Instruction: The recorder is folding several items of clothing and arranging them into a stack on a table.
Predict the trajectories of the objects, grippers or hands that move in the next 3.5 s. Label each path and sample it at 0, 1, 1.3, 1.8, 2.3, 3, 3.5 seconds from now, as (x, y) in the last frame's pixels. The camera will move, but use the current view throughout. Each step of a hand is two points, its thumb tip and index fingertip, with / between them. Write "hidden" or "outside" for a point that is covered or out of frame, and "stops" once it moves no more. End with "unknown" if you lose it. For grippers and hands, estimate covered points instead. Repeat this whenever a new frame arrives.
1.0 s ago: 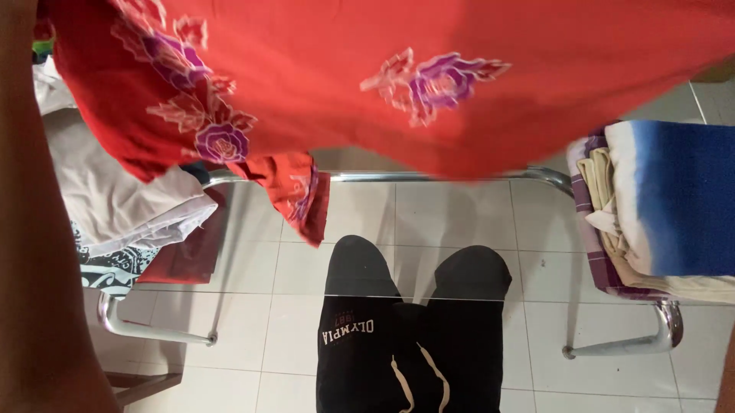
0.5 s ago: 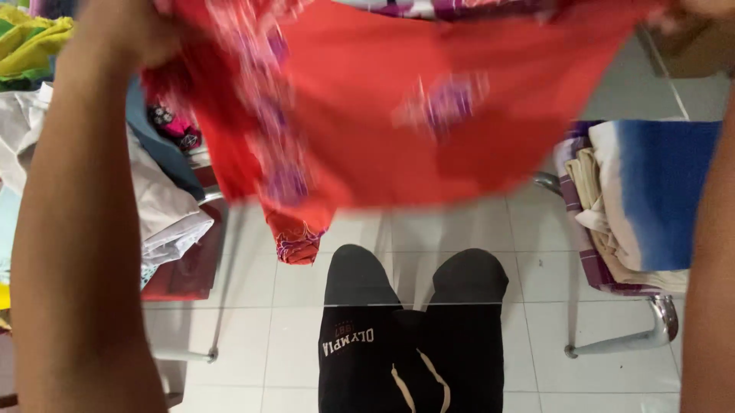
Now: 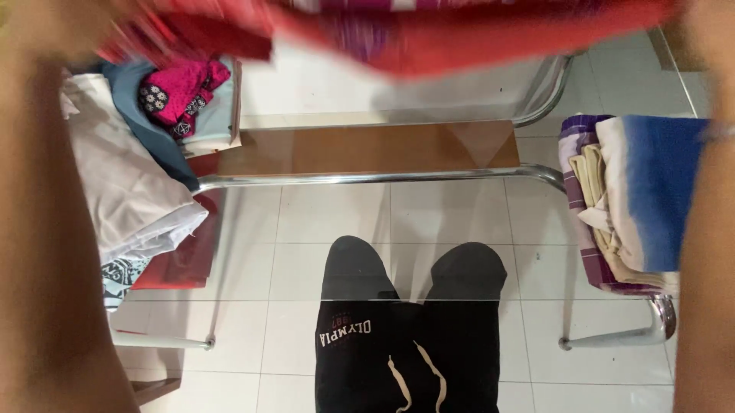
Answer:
red floral shirt: (390, 32) (373, 190) stops
left hand: (157, 46)/(148, 15) (226, 288)/(238, 257) (260, 245)/(251, 211) (282, 188)/(270, 159) (291, 113)/(285, 108) (312, 83)/(309, 79) (295, 51)/(302, 53)
right hand: (660, 48)/(669, 42) (545, 278)/(547, 240) (513, 124)/(500, 113) (523, 96)/(527, 95) (460, 136)/(472, 120) (454, 141)/(464, 127) (459, 140)/(466, 128)

